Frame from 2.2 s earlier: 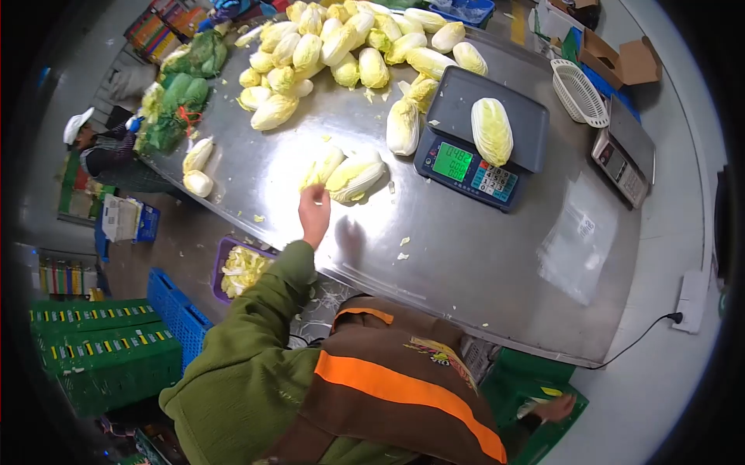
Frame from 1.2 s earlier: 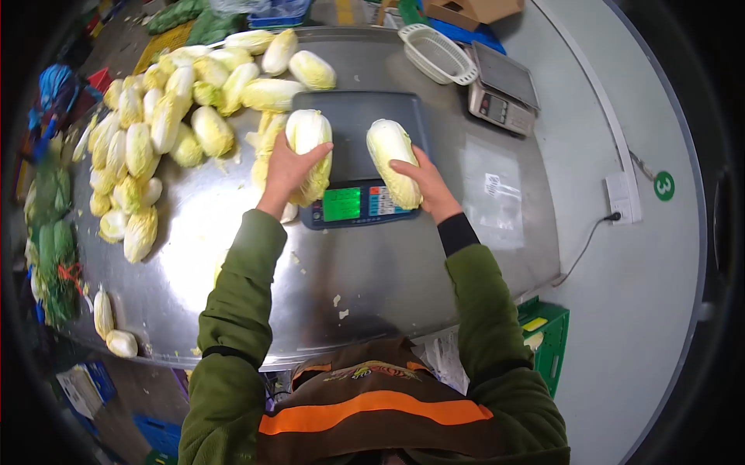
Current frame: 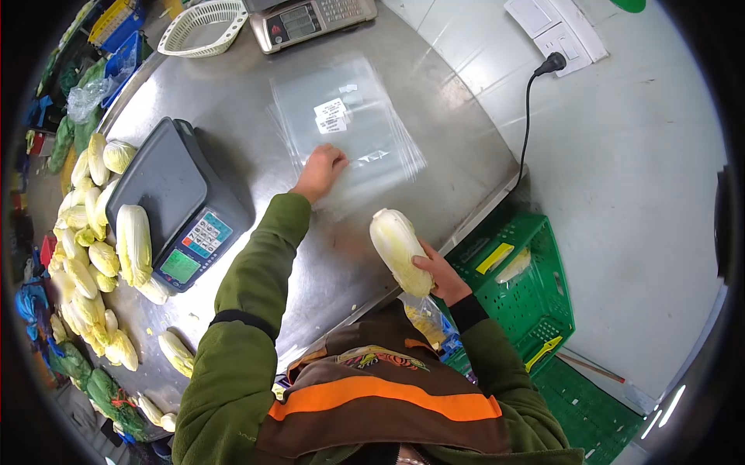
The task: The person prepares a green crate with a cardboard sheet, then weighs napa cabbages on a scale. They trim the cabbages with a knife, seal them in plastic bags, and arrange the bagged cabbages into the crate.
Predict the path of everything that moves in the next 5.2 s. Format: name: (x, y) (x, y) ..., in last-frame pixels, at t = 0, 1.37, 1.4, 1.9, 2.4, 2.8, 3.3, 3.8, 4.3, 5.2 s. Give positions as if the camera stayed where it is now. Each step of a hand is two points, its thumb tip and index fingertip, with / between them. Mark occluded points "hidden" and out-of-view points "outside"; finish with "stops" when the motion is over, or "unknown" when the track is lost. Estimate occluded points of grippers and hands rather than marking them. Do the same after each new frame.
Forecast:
napa cabbage with a pale green patch: (402, 251) (344, 263) (344, 251) (291, 302) (256, 307) (280, 309) (296, 305) (302, 310) stops
clear plastic bag with a label: (343, 128) (325, 266) (320, 263) (286, 303) (258, 323) (285, 331) (303, 327) (307, 328) (305, 338) (303, 330)
left hand: (345, 163)/(342, 160) (341, 308)/(340, 302) (343, 326)/(344, 319) (286, 336)/(285, 324) (287, 362)/(285, 355) (282, 370)/(255, 357) (302, 369)/(300, 367) (309, 372)/(311, 376) (301, 375)/(302, 372) (296, 384)/(289, 378)
right hand: (412, 258)/(404, 240) (338, 299)/(361, 263) (340, 292)/(362, 262) (285, 322)/(296, 290) (261, 323)/(262, 298) (269, 329)/(283, 301) (306, 329)/(299, 306) (341, 372)/(341, 366) (313, 393)/(317, 389) (436, 381)/(437, 377)

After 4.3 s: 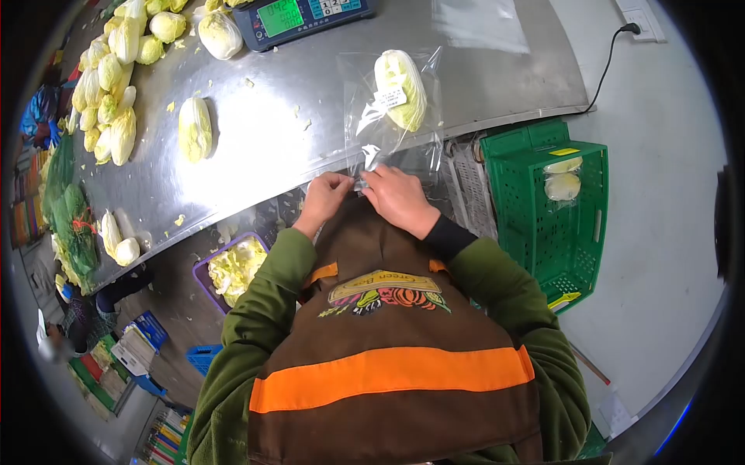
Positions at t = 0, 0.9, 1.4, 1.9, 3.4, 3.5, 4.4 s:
napa cabbage with a pale green patch: (400, 90) (400, 90) (404, 91) (394, 137) (568, 217) (564, 211) hidden
clear plastic bag with a label: (393, 114) (396, 107) (417, 103) (391, 133) (581, 220) (575, 212) hidden
left hand: (350, 179)/(348, 182) (340, 185)/(336, 172) (352, 159)/(352, 154) (342, 139)/(335, 141) (509, 139)/(502, 138) (501, 141)/(496, 140) (138, 229)/(134, 245)
right hand: (366, 191)/(374, 188) (476, 267)/(477, 263) (460, 165)/(461, 159) (431, 143)/(433, 155) (565, 218)/(563, 223) (560, 212)/(558, 207) (530, 133)/(534, 132)

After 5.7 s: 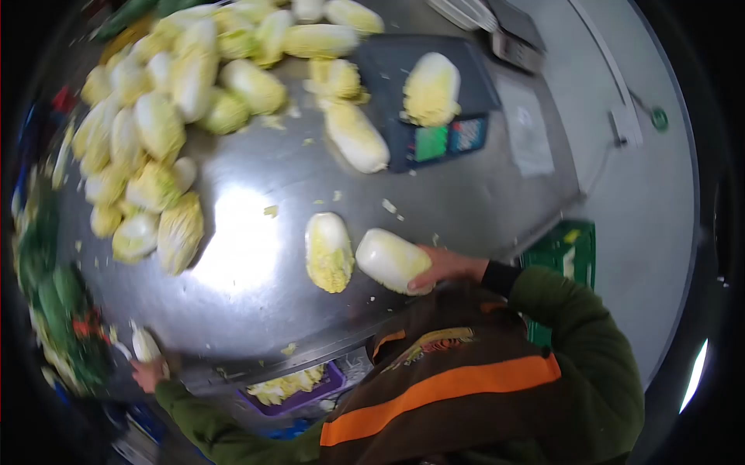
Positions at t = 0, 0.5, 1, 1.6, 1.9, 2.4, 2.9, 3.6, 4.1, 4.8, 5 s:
napa cabbage with loose outer leaves: (432, 90) (432, 90) (432, 90) (412, 90) (383, 68) (383, 68) (383, 68) (383, 68) (383, 68) (411, 64) (402, 69)
small pale napa cabbage: (393, 262) (465, 227) (477, 186) (493, 184) (501, 182) stops
large yellow-tipped napa cabbage: (145, 346) (219, 307) (452, 212) (425, 188) (430, 108) (525, 128) (546, 116) (545, 93) (545, 93) (535, 85) (508, 86)
pale yellow cabbage leaf: hidden hidden hidden hidden (456, 76) (499, 62) (433, 67) (126, 316) (122, 340) stops
left hand: (161, 362)/(131, 360) (200, 313)/(215, 293) (454, 209)/(430, 203) (420, 183)/(384, 184) (430, 98)/(387, 93) (506, 139)/(484, 121) (435, 48)/(430, 44) (142, 344)/(147, 320) (427, 78)/(405, 35) (454, 73)/(448, 45) (470, 111)/(456, 98)
right hand: (410, 287)/(397, 260) (485, 235)/(456, 239) (475, 208)/(495, 186) (445, 73)/(451, 72) (473, 87)/(464, 80) (510, 137)/(485, 122) (529, 118)/(514, 113) (522, 134)/(532, 115) (520, 155)/(524, 138) (492, 103)/(513, 79) (473, 96)/(481, 74)

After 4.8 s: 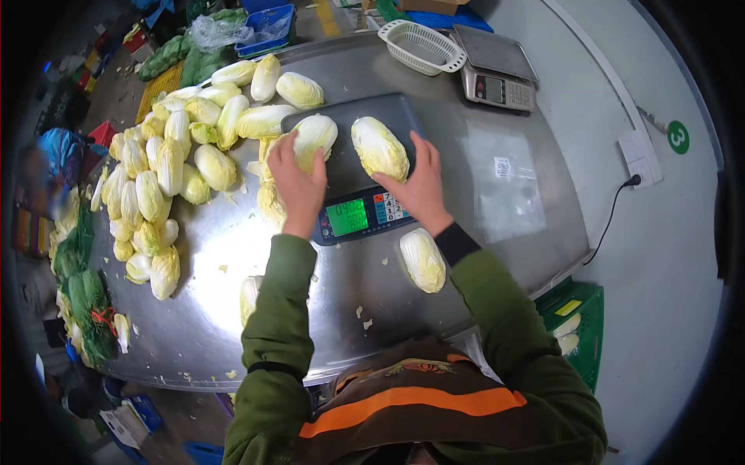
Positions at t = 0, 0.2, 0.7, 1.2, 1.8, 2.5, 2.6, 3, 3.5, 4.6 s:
large yellow-tipped napa cabbage: (380, 149) (378, 153) (398, 293) (474, 298) (502, 302) (511, 285) (511, 286) (510, 283) (480, 334) (442, 356)
small knife: (652, 120) (652, 120) (652, 120) (652, 120) (652, 120) (647, 114) (648, 112) (650, 188) (487, 306) (448, 329)
left hand: (321, 152)/(295, 130) (343, 190)/(329, 177) (350, 255)/(398, 249) (446, 283)/(441, 259) (468, 292)/(467, 271) (458, 261)/(475, 254) (458, 260)/(474, 252) (461, 264)/(470, 254) (442, 315)/(445, 297) (411, 331)/(416, 313)
right hand: (384, 172)/(413, 136) (376, 165)/(396, 134) (410, 307)/(417, 265) (458, 297)/(469, 269) (500, 286)/(498, 279) (658, 118)/(654, 110) (660, 117)/(659, 111) (655, 173)/(647, 169) (501, 313)/(493, 321) (442, 342)/(462, 338)

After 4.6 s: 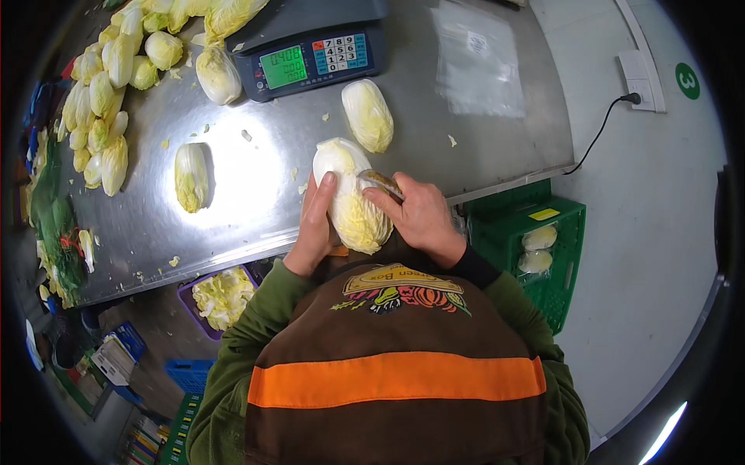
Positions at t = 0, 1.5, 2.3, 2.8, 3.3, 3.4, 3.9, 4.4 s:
large yellow-tipped napa cabbage: (352, 195) (362, 213) (360, 215) (354, 204) (362, 193) (365, 193) (400, 162) (425, 104)
small knife: (382, 183) (398, 185) (392, 194) (439, 186) (476, 181) (487, 178) (649, 119) (653, 46)
left hand: (328, 174)/(342, 159) (342, 179)/(368, 172) (345, 182)/(361, 172) (332, 167)/(363, 167) (329, 153)/(373, 157) (335, 156)/(365, 152) (375, 122)/(400, 124) (384, 72)/(404, 72)
right hand: (369, 195)/(401, 198) (400, 197)/(420, 207) (380, 204)/(410, 215) (363, 258)/(394, 248) (450, 188)/(459, 193) (467, 188)/(469, 190) (641, 114)/(650, 111) (661, 51)/(663, 48)

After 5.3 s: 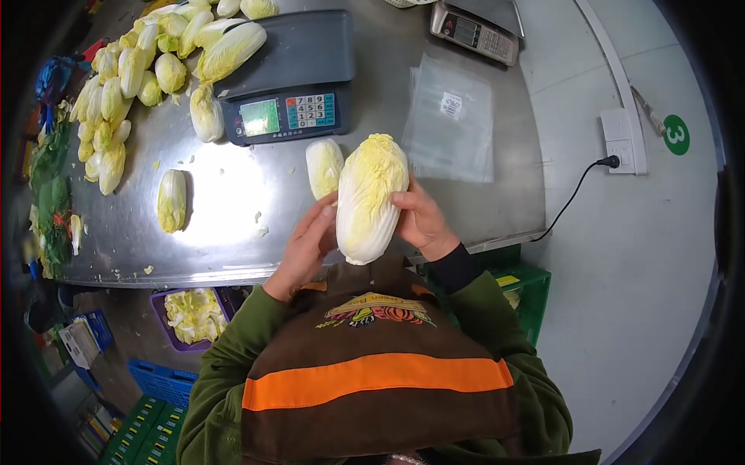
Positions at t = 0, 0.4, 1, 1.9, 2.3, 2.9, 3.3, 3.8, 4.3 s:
napa cabbage with loose outer leaves: (232, 51) (232, 51) (232, 51) (232, 51) (238, 50) (236, 75) (263, 208) (230, 244) (227, 244)
large yellow-tipped napa cabbage: (371, 199) (320, 201) (264, 225) (365, 224) (353, 77) (310, 48) stops
white-stemmed cabbage leaf: hidden hidden hidden hidden hidden hidden hidden (275, 183) (225, 240)
left hand: (336, 219)/(334, 191) (318, 245)/(311, 204) (251, 240)/(201, 197) (348, 219)/(352, 188) (236, 29)/(215, 18) (236, 62)/(226, 48) (247, 211)/(243, 183) (189, 240)/(223, 223) (195, 253)/(207, 228)
right hand: (393, 193)/(377, 158) (350, 213)/(338, 161) (282, 247)/(286, 194) (390, 236)/(375, 220) (366, 73)/(366, 73) (288, 103)/(306, 62) (258, 193)/(267, 183) (265, 171)/(275, 169) (205, 238)/(214, 224)

